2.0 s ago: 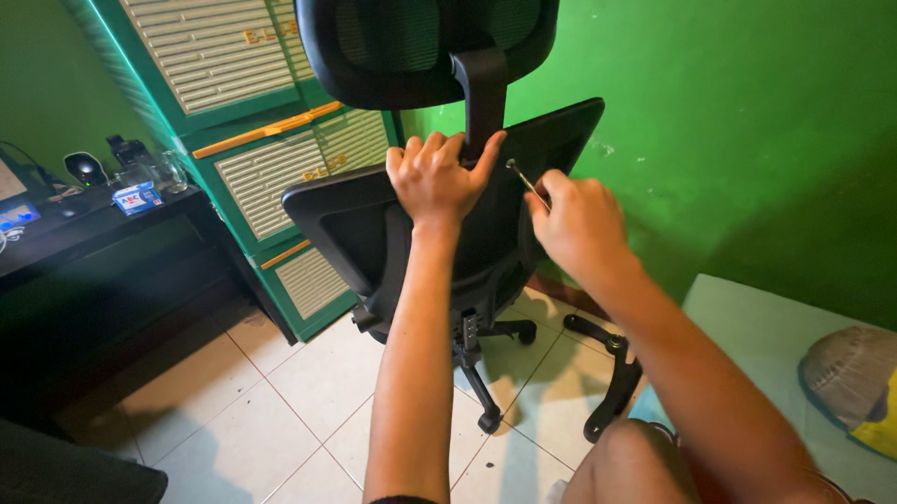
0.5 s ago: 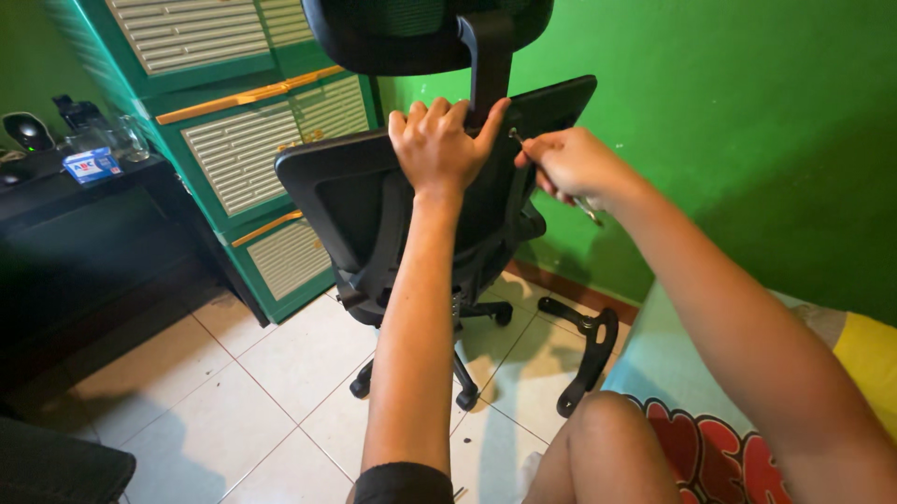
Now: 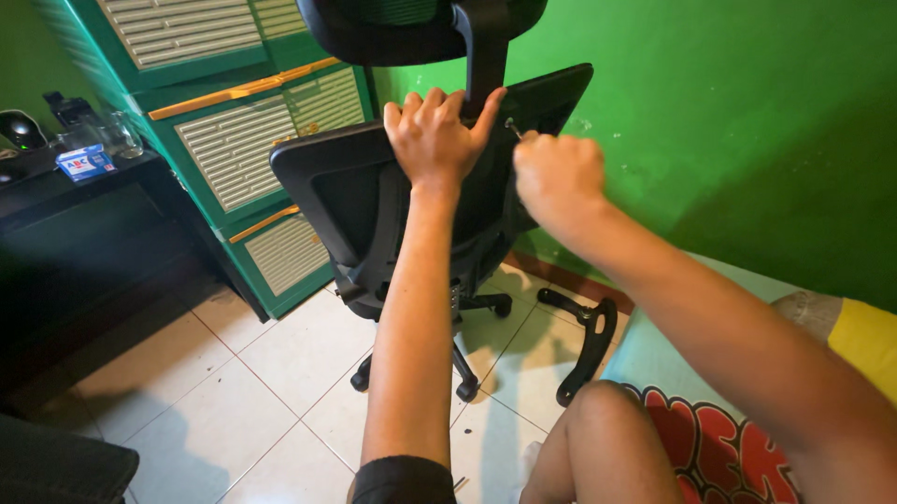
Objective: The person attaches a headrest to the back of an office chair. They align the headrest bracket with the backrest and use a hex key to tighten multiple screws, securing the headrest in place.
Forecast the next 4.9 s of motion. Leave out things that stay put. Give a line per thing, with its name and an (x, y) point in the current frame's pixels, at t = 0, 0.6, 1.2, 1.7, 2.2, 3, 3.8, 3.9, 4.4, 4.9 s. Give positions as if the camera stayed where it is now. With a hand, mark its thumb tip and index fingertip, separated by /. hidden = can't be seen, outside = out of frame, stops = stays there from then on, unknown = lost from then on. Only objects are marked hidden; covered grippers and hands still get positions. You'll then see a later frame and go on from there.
L-shaped metal hex key: (520, 136) (527, 144) (563, 170) (524, 126) (573, 175) (554, 167) (585, 174) (574, 181) (599, 189) (542, 110)
black office chair with headrest: (455, 213) (450, 209) (451, 212) (468, 202) (470, 200) (461, 203) (461, 200) (459, 203) (457, 200) (471, 190)
small metal screw: (509, 123) (506, 123) (506, 127) (518, 118) (524, 113) (513, 116) (519, 122) (517, 126) (512, 126) hidden
left hand: (498, 89)/(455, 109) (495, 90)/(453, 110) (497, 93)/(456, 110) (505, 85)/(464, 99) (512, 79)/(466, 94) (505, 85)/(463, 100) (508, 93)/(468, 103) (507, 94)/(468, 100) (504, 95)/(462, 101) (508, 82)/(477, 98)
right hand: (529, 158)/(538, 161) (527, 152)/(535, 154) (531, 137)/(524, 156) (527, 143)/(542, 145) (516, 129)/(529, 141) (521, 121)/(512, 135) (527, 133)/(519, 159) (527, 131)/(519, 158) (543, 154)/(543, 173) (499, 123)/(511, 103)

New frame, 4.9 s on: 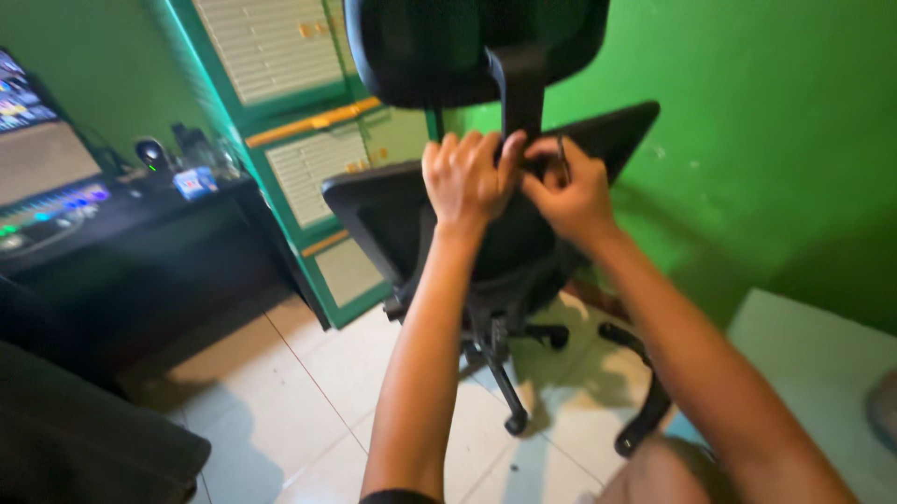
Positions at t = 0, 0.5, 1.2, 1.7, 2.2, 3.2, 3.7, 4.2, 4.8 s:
L-shaped metal hex key: (563, 160) (573, 165) (579, 166) (574, 165) (579, 147) (580, 160) (587, 155) (586, 192) (593, 210)
left hand: (525, 134)/(496, 148) (505, 193)/(489, 133) (511, 187)/(504, 132) (507, 189)/(503, 138) (510, 193)/(508, 137) (523, 188)/(515, 137) stops
right hand: (518, 172)/(531, 153) (520, 171)/(539, 152) (529, 170)/(550, 152) (511, 183)/(545, 151) (516, 175)/(548, 147) (523, 176)/(557, 151) (571, 165)/(570, 171) (584, 204)/(584, 206) (600, 224)/(602, 225)

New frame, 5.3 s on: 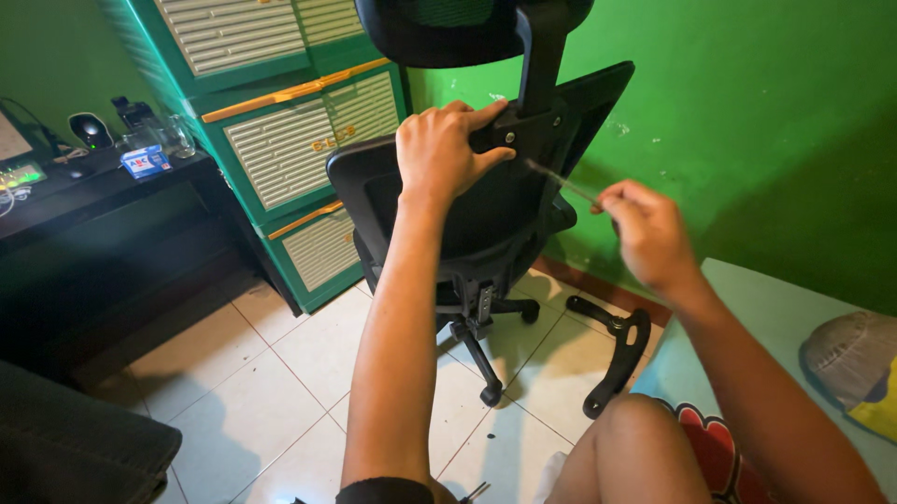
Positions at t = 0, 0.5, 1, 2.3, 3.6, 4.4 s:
L-shaped metal hex key: (570, 186) (557, 171) (555, 164) (567, 159) (549, 176) (552, 155)
right hand: (601, 197)/(593, 204) (573, 183)/(575, 178) (567, 177)/(567, 168) (660, 135)/(625, 144) (573, 243)/(532, 191) (590, 154)/(574, 150)

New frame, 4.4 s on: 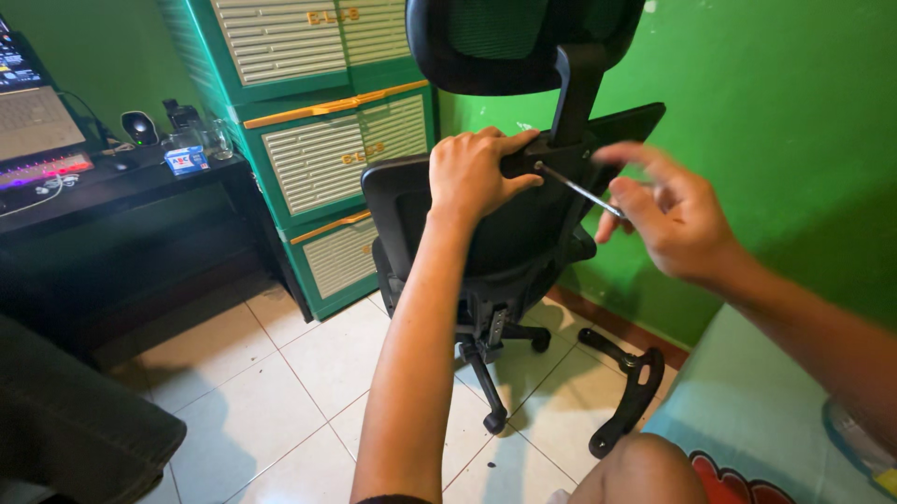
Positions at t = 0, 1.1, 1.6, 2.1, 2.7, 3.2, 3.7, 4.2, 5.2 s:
small metal screw: (538, 165) (541, 162) (541, 163) (541, 163) (546, 160) (548, 158) (550, 157) stops
right hand: (622, 194)/(605, 189) (629, 184)/(610, 177) (633, 210)/(625, 193) (630, 254)/(600, 208) (640, 212)/(623, 204) (627, 225)/(609, 220) (603, 256)/(575, 230) (630, 220)/(641, 236) (621, 237)/(636, 210)

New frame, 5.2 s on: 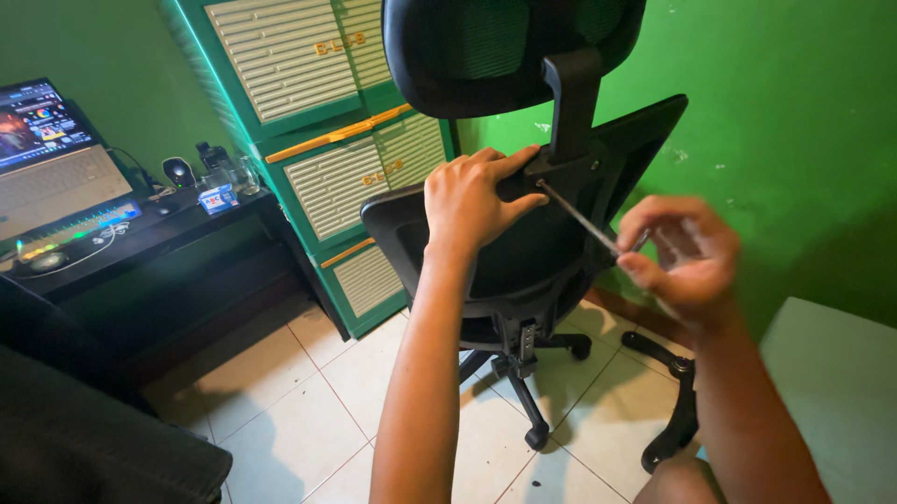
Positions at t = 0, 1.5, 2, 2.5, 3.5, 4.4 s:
L-shaped metal hex key: (582, 220) (584, 213) (588, 212) stops
right hand: (617, 262)/(632, 231) (619, 244)/(621, 243) (656, 242)/(612, 231) (629, 253)/(629, 245) (650, 235)/(651, 267) (657, 204)/(656, 190)

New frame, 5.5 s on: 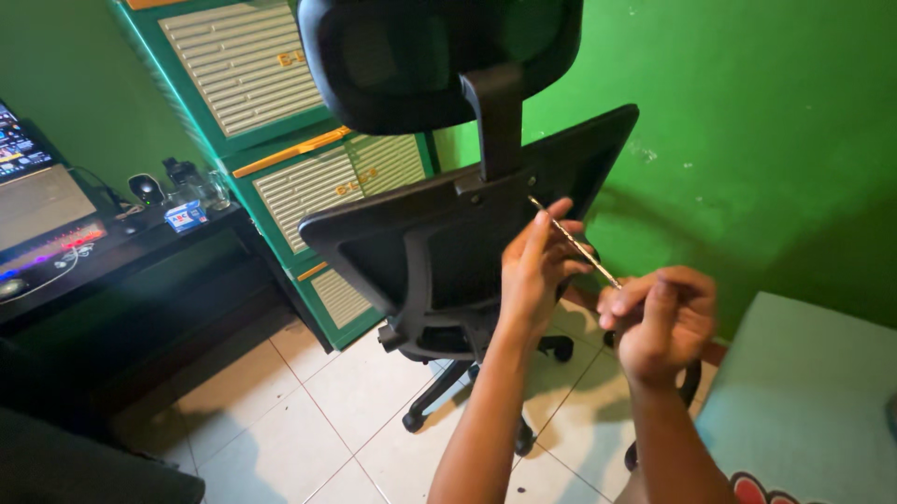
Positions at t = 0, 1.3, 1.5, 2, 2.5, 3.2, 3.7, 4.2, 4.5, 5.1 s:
L-shaped metal hex key: (577, 245) (566, 243) (569, 241) (577, 240) (566, 244) (570, 237) (579, 225) (566, 236) stops
small metal screw: (533, 181) (509, 191) (514, 191) (526, 187) (524, 188) (516, 189) (524, 185) (510, 189) (517, 188) (531, 185)
left hand: (544, 220)/(565, 208) (537, 204)/(553, 205) (538, 200)/(553, 203) (566, 214)/(577, 217) (563, 208)/(571, 217) (567, 214)/(572, 222) (557, 215)/(572, 204) (564, 216)/(569, 224) (563, 217)/(566, 224) (543, 224)/(555, 206)
right hand: (666, 285)/(667, 273) (604, 296)/(627, 268) (603, 295)/(623, 291) (605, 293)/(607, 305) (611, 273)/(598, 304) (593, 313)/(617, 281) (648, 236)/(632, 269) (576, 301)/(616, 277) (576, 294)/(614, 296) (624, 250)/(608, 282)

